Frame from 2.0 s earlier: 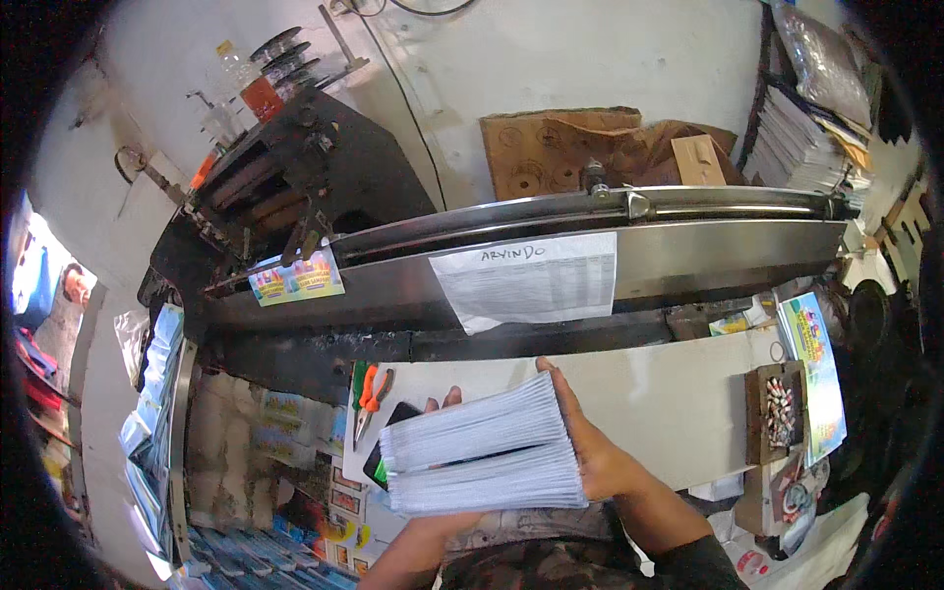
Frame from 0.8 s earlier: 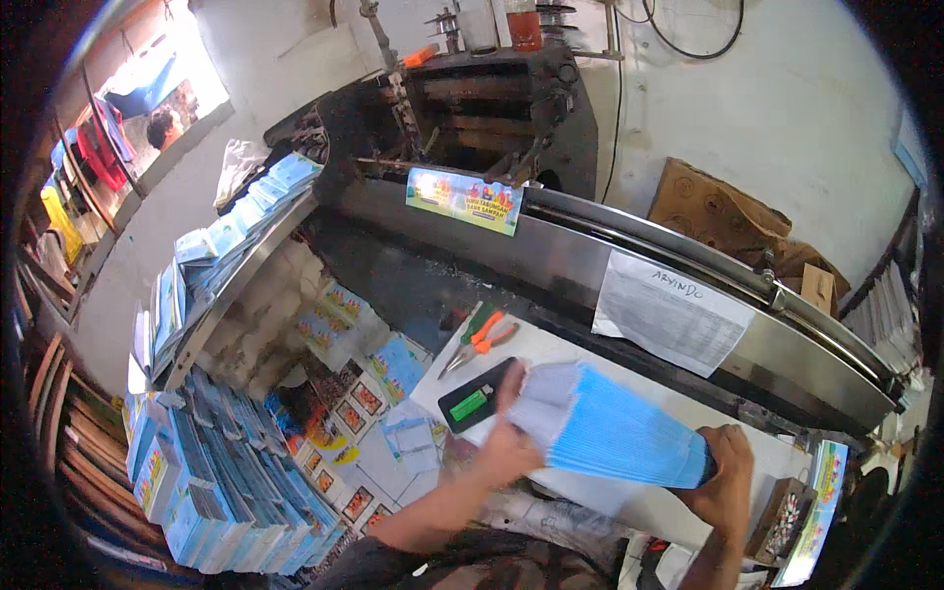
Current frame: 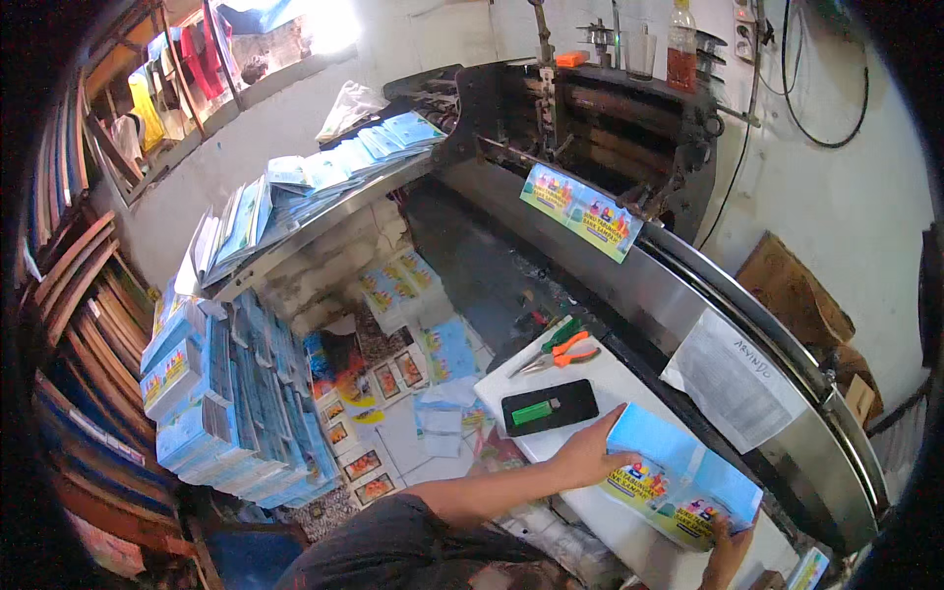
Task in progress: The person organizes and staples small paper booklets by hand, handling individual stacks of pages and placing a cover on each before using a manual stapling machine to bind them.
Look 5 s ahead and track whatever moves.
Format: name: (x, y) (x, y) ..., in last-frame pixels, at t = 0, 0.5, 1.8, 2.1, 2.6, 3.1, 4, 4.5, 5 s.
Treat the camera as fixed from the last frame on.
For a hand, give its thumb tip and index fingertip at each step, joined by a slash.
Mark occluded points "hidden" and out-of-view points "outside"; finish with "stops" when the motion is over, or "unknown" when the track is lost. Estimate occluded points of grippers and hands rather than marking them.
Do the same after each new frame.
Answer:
stack of blue booklets: (679, 479) (651, 493) (630, 520) (657, 501) (645, 492) stops
blue illustrated booklet: hidden hidden hidden hidden hidden (700, 439) (592, 214) stops
blue illustrated booklet: hidden hidden hidden hidden hidden hidden hidden (644, 459) (835, 225)
left hand: (636, 462)/(623, 403) (584, 488)/(582, 423) (576, 490)/(585, 444) (611, 465)/(603, 438) (589, 377)/(575, 363) (530, 334)/(516, 340) (537, 336)/(523, 354) stops
right hand: (716, 523)/(731, 508) (688, 556)/(725, 533) (686, 562)/(706, 541) (695, 551)/(718, 538) (627, 550)/(659, 520) (782, 458)/(781, 442) (646, 554)/(678, 510) (715, 527)/(709, 511) (865, 311)/(866, 274)

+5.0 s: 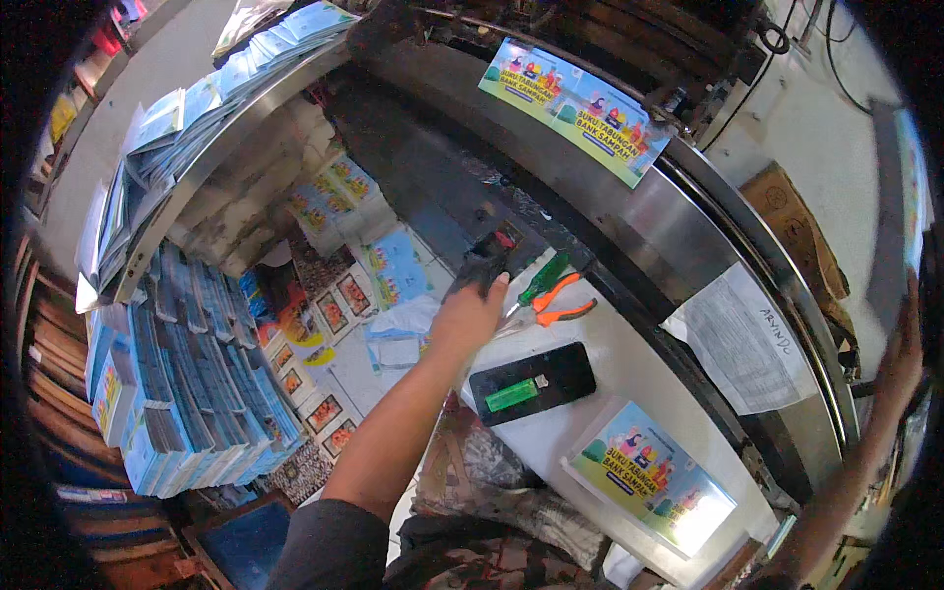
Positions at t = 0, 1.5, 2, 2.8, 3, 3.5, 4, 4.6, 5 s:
blue illustrated booklet: (900, 221) (569, 110) (569, 110) hidden hidden hidden hidden hidden hidden
blue illustrated booklet: hidden (851, 191) (572, 109) (572, 109) (572, 109) (572, 109) (572, 109) hidden hidden
blue illustrated booklet: hidden hidden hidden (836, 315) (821, 187) (569, 126) stops
blue illustrated booklet: hidden hidden hidden hidden hidden hidden (657, 464) (764, 255) (754, 271)
right hand: (896, 318)/(906, 279) (863, 301)/(864, 259) (660, 534)/(689, 489) (883, 383)/(888, 351) (838, 287)/(834, 250) (657, 529)/(686, 483) (687, 522)/(699, 496) (791, 318)/(781, 282) (659, 529)/(684, 484)

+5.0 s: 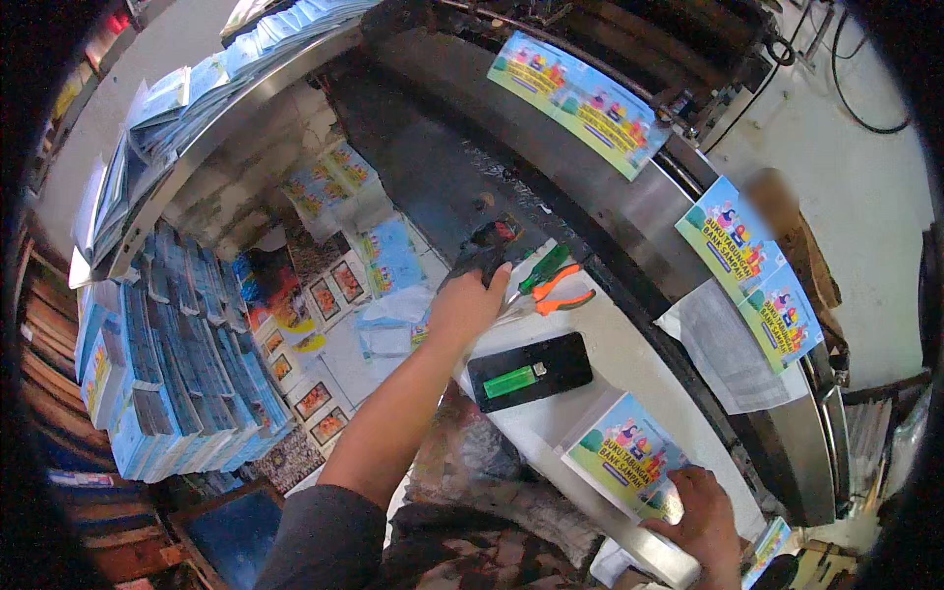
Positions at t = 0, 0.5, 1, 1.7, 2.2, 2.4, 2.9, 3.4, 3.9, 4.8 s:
blue illustrated booklet: hidden (642, 462) (752, 235) (578, 103) (578, 103) (578, 103) (578, 103) (578, 103) hidden hidden
blue illustrated booklet: hidden hidden hidden hidden (867, 281) (811, 178) (755, 274) stops
blue illustrated booklet: hidden hidden hidden hidden hidden hidden (635, 472) (629, 476) (830, 299) (569, 102)
right hand: (652, 521)/(676, 477) (707, 509)/(711, 491) (794, 304)/(789, 270) (650, 527)/(673, 481) (891, 365)/(900, 342) (828, 277)/(828, 236) (645, 520)/(672, 481) (626, 544)/(659, 494) (885, 371)/(890, 343) (632, 531)/(658, 479)

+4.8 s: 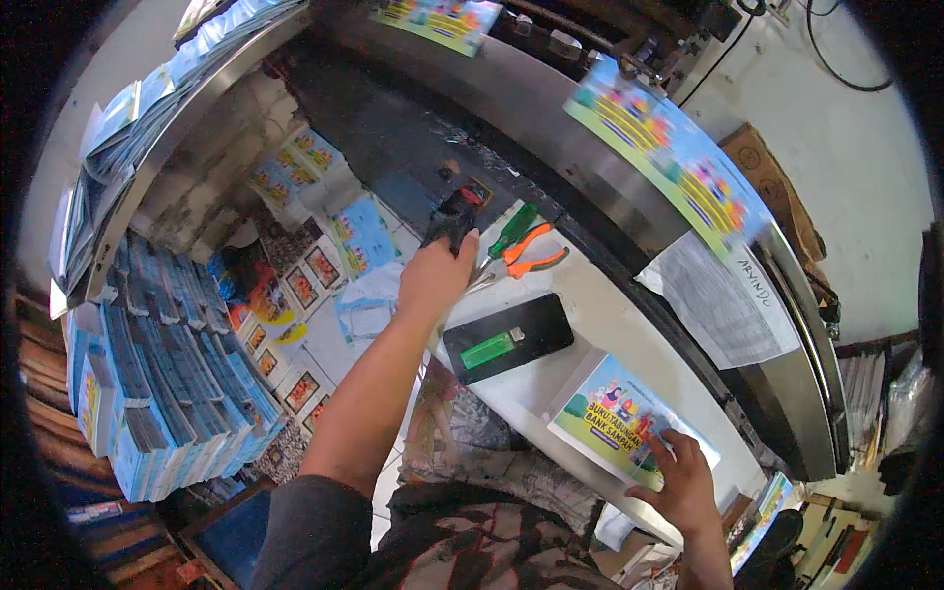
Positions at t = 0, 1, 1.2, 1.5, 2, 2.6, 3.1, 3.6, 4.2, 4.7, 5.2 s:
blue illustrated booklet: (634, 423) (730, 226) (730, 226) (730, 226) (730, 226) (730, 226) (730, 226) hidden hidden hidden hidden
blue illustrated booklet: hidden hidden hidden (633, 423) (876, 212) (537, 65) (537, 65) (537, 65) (537, 65) (527, 63) (435, 209)
blue illustrated booklet: hidden hidden hidden hidden hidden hidden (641, 417) (854, 144) (737, 221) stops
left hand: (473, 237)/(452, 257) (473, 237)/(452, 257) (475, 237)/(456, 256) (475, 234)/(456, 255) (477, 235)/(455, 255) (475, 235)/(455, 257) (474, 236)/(456, 256) (471, 238)/(449, 262) (491, 95)/(490, 112) (506, 50)/(504, 62) (457, 240)/(432, 199)
right hand: (631, 494)/(653, 440) (726, 334)/(725, 315) (644, 488)/(665, 437) (644, 483)/(663, 440) (872, 297)/(878, 264) (663, 468)/(683, 423) (675, 481)/(675, 454) (852, 259)/(852, 214) (706, 395)/(717, 360) (704, 469)/(720, 445) (685, 454)/(720, 421)

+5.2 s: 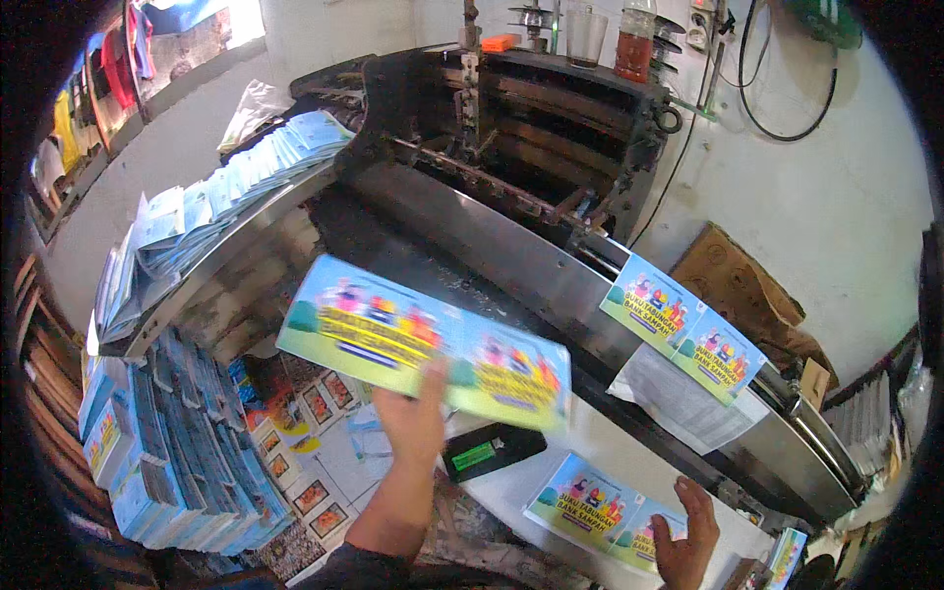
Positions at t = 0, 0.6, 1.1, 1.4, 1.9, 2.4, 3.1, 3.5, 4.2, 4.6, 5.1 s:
blue illustrated booklet: (431, 347) (594, 489) (641, 473) (811, 301) (487, 228) (487, 228) (487, 228) (487, 228) hidden hidden hidden
blue illustrated booklet: hidden hidden hidden hidden hidden (611, 503) (678, 318) (518, 219) stops
blue illustrated booklet: hidden hidden hidden hidden hidden hidden hidden (607, 504) (751, 332) (688, 323) (515, 221)
left hand: (446, 367)/(430, 339) (583, 521)/(587, 473) (468, 360)/(457, 373) (476, 359)/(463, 378) (470, 362)/(455, 379) stops
right hand: (652, 519)/(677, 486) (651, 541)/(662, 513) (738, 504)/(745, 479) (866, 345)/(875, 319) (678, 455)/(680, 431) (638, 560)/(648, 531) (717, 381)/(705, 359) (619, 572)/(643, 522) (824, 382)/(821, 358) (708, 388)/(698, 367) (621, 564)/(642, 518)

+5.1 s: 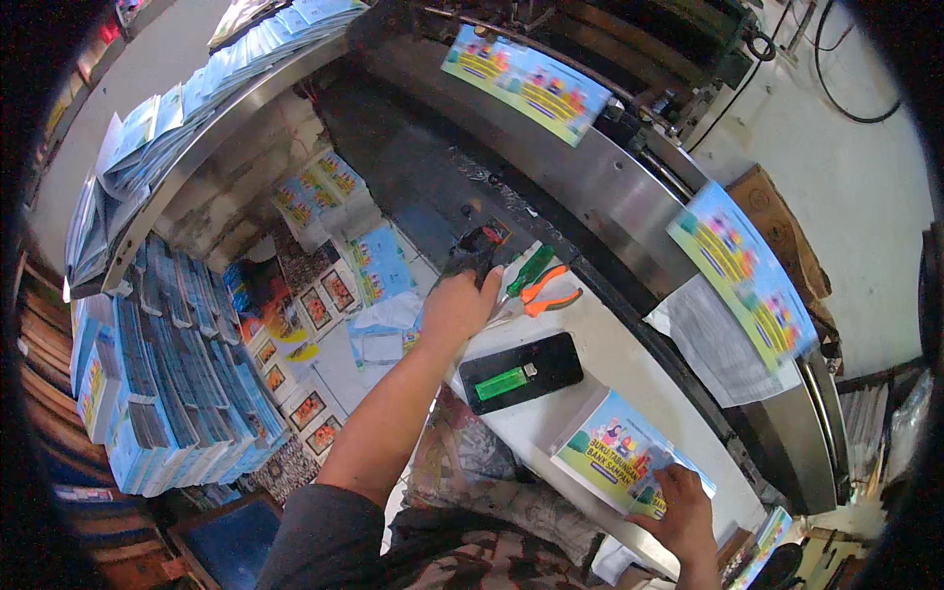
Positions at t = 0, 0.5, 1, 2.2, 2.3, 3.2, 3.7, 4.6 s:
blue illustrated booklet: (742, 276) (742, 276) (742, 276) (462, 208) (640, 297) (859, 176) (732, 266) (732, 266)
blue illustrated booklet: (634, 457) (669, 439) (729, 254) (555, 109) (555, 109) (555, 109) (555, 109) hidden
left hand: (500, 270)/(474, 292) (497, 273)/(476, 290) (498, 272)/(476, 293) (592, 365)/(587, 305) (663, 511)/(680, 445) (477, 272)/(456, 277) (484, 279)/(457, 290) (493, 215)/(488, 234)
right hand: (632, 523)/(661, 475) (760, 455)/(761, 442) (750, 315)/(745, 288) (661, 515)/(717, 447) (636, 564)/(699, 446) (857, 283)/(863, 256) (663, 469)/(684, 424) (880, 362)/(887, 337)

